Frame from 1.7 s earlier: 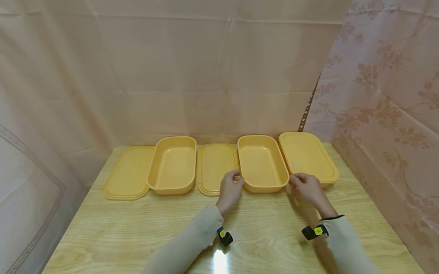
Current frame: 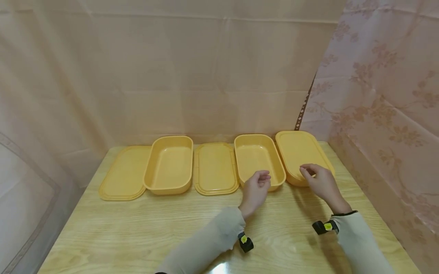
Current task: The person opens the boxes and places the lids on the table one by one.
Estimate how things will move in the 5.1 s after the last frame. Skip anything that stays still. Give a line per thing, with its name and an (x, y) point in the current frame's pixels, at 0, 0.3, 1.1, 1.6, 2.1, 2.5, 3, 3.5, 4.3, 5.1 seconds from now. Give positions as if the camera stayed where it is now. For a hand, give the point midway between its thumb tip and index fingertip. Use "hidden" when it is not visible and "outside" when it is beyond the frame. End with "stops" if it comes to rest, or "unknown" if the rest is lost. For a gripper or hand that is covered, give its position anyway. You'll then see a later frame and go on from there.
left hand: (271, 177) (279, 182) (286, 192) (284, 190) (291, 188) (291, 187) stops
right hand: (301, 168) (301, 169) (303, 176) (302, 179) (301, 179) (301, 182) (302, 184) (303, 184) (301, 184) (300, 181)

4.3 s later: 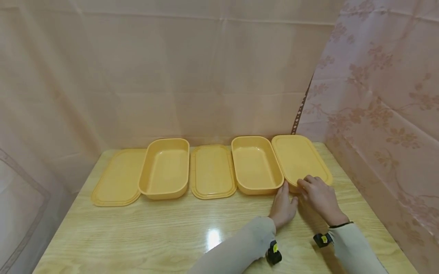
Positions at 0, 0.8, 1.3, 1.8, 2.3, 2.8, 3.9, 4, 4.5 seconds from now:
yellow plastic lid: (302, 160) (301, 159) (301, 159) (302, 158) (303, 158) (303, 158) (303, 153) (304, 152) (307, 147)
yellow plastic box: (293, 188) (293, 188) (292, 186) (293, 184) (292, 183) (291, 181) (294, 169) (294, 168) (297, 164)
right hand: (300, 186) (299, 184) (299, 184) (300, 185) (302, 184) (303, 183) (307, 176) (309, 176) (319, 171)

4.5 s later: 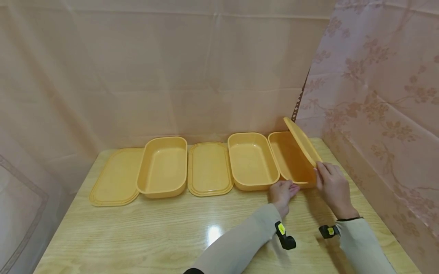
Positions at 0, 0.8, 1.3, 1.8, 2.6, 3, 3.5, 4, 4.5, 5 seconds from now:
yellow plastic lid: (304, 143) (316, 142) (324, 142) (327, 143) (330, 147) (330, 149) (330, 152) (329, 154) (327, 155) (327, 157)
left hand: (294, 181) (290, 181) (290, 181) (289, 182) (288, 181) (287, 181) stops
right hand: (316, 167) (334, 159) (348, 158) (353, 159) (355, 163) (355, 165) (353, 169) (351, 171) (347, 174) (347, 177)

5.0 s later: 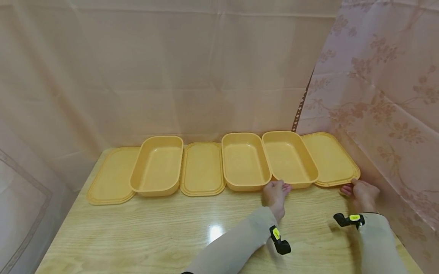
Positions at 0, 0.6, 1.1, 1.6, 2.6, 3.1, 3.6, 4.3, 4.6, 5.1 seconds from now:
left hand: (285, 182) (283, 182) (283, 182) (283, 182) (283, 182) (283, 181) (283, 181) (287, 183) (290, 187) (293, 188)
right hand: (351, 180) (349, 184) (347, 183) (347, 183) (352, 189) (354, 190) (341, 180) (332, 176) (329, 174) (325, 171)

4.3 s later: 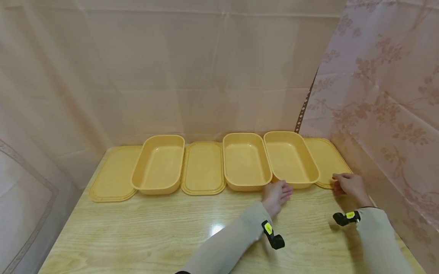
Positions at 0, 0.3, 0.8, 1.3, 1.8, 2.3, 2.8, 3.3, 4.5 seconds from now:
left hand: (289, 183) (292, 187) (295, 188) (292, 187) (291, 180) (290, 171) (281, 164) (276, 164) (256, 159)
right hand: (334, 177) (332, 175) (328, 172) (326, 170) (324, 166) (323, 163) (318, 159) (309, 159) (294, 160)

